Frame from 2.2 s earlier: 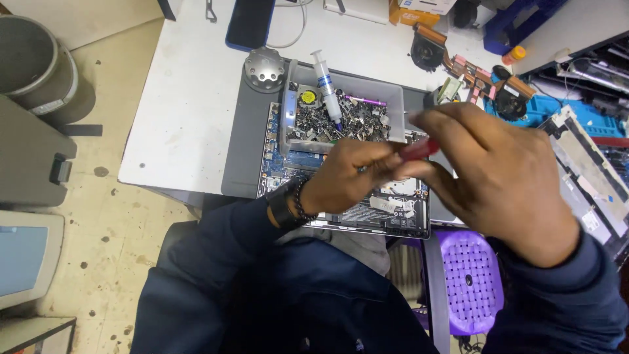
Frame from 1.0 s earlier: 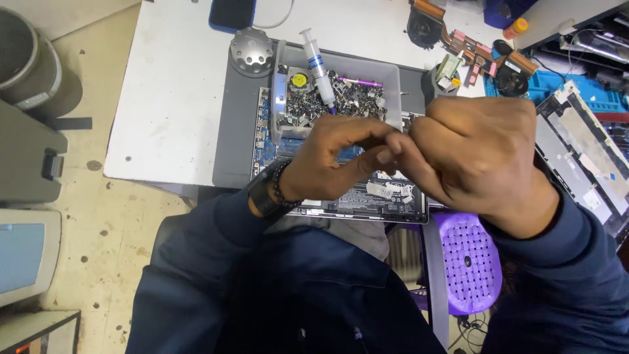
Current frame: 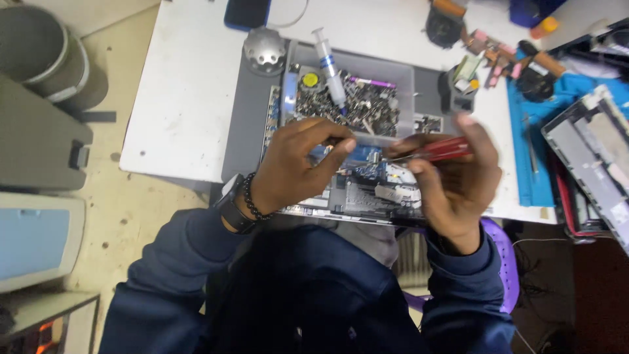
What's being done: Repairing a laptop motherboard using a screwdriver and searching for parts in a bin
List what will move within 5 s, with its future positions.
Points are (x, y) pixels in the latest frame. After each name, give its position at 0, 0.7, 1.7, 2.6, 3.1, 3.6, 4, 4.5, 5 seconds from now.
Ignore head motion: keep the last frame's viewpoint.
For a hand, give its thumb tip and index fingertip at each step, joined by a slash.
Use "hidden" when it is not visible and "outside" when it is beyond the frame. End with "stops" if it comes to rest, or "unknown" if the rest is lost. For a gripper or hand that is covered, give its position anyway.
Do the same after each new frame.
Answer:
red-handled long screwdriver: (425, 153) (474, 134) (564, 169) (554, 167) (561, 167) (552, 166) (557, 169) (558, 171) (564, 175)
left hand: (352, 146)/(352, 141) (326, 175)/(326, 173) (329, 172)/(316, 179) (331, 173)/(314, 180) (309, 176)/(315, 183) (314, 177)/(321, 175) (327, 175)/(315, 175) (335, 175)/(316, 174) (328, 172)/(316, 172)
right hand: (417, 157)/(463, 117) (480, 134)/(546, 97) (589, 166)/outside (579, 164)/outside (584, 163)/outside (576, 162)/outside (578, 165)/outside (579, 173)/outside (587, 174)/outside

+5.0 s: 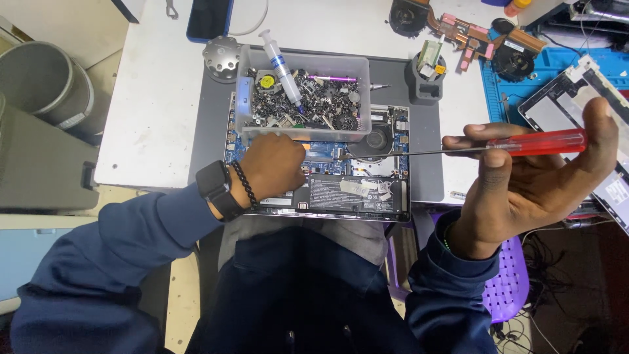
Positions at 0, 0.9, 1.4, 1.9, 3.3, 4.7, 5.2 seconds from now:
red-handled long screwdriver: (478, 149) (492, 153) (494, 148) (468, 126) (402, 147) stops
left hand: (293, 171)/(281, 172) (292, 173)/(283, 175) (296, 164)/(299, 153) (334, 90)/(333, 85) (298, 117)/(311, 113) (315, 96)/(305, 105) (317, 100)/(306, 110)
right hand: (503, 146)/(594, 120) (515, 147)/(619, 130) (524, 137)/(605, 106) (489, 112)/(540, 80) (409, 130)/(422, 116) stops

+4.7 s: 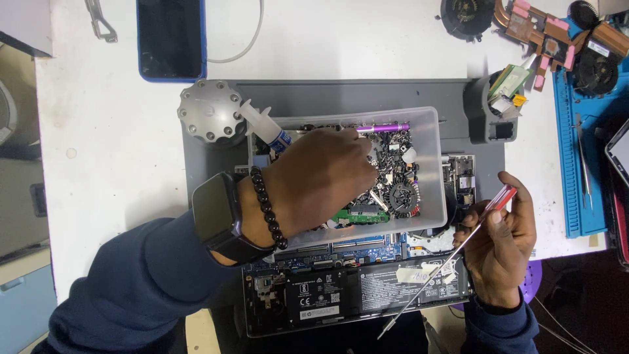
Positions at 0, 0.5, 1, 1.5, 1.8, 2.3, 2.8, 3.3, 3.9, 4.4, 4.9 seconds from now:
left hand: (362, 170)/(349, 186) (362, 171)/(348, 187) (355, 183)/(356, 194) (329, 168)/(334, 180) (330, 152)/(333, 170) (343, 165)/(364, 169) (344, 159)/(365, 154) (343, 163)/(356, 162) (349, 151)/(341, 164) (375, 152)/(383, 139) (349, 161)/(342, 184)

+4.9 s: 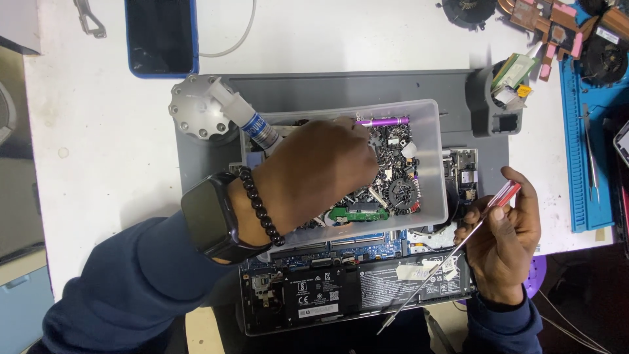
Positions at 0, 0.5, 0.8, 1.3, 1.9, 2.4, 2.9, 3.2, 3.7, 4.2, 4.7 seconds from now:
clump of small dark screws: hidden hidden hidden (387, 140) (384, 132) (387, 143) (392, 142) (394, 142) (394, 146) stops
left hand: (348, 158)/(340, 182) (361, 167)/(385, 156) (380, 166)/(383, 166) (383, 152)/(391, 144) (399, 148)/(387, 130) (385, 154)/(399, 138) (390, 154)/(410, 136) (396, 157)/(412, 135) (393, 161)/(410, 147) (398, 160)/(404, 148) (405, 155)/(405, 142)

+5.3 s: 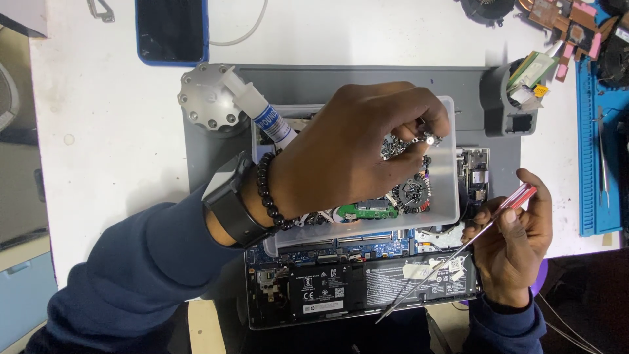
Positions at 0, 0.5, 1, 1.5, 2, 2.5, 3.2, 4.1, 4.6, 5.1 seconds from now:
clump of small dark screws: (427, 139) (436, 140) (430, 136) (413, 139) (427, 139) (409, 154) hidden hidden hidden hidden
left hand: (428, 150)/(440, 134) (432, 163)/(444, 137) (435, 152)/(440, 136) (435, 162)/(426, 150) (431, 157)/(442, 132) (427, 172)/(417, 173) (435, 141)/(447, 130) (442, 138)/(447, 118) (454, 166)/(454, 137) (440, 119)/(464, 111)

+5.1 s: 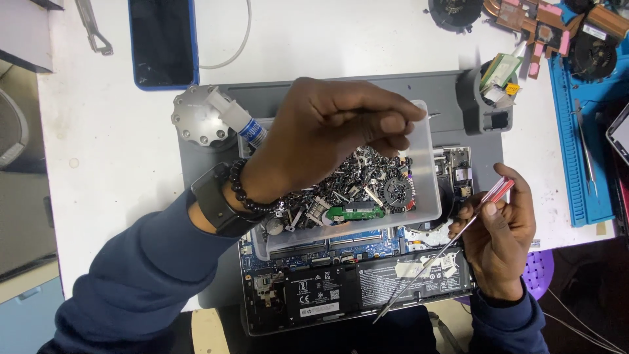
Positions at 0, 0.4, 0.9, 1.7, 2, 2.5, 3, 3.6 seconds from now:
red-handled long screwdriver: (472, 219) (472, 219) (471, 219) (484, 219) (589, 274) (588, 320) (568, 303) (567, 307)
left hand: (398, 123)/(417, 115) (401, 133)/(421, 129) (407, 147)/(424, 130) (429, 182)/(451, 168) (430, 336)/(427, 341) outside outside (364, 351)/(368, 348)
right hand: (487, 205)/(500, 168) (488, 204)/(500, 168) (488, 204)/(500, 168) (516, 198)/(515, 179) outside outside outside outside

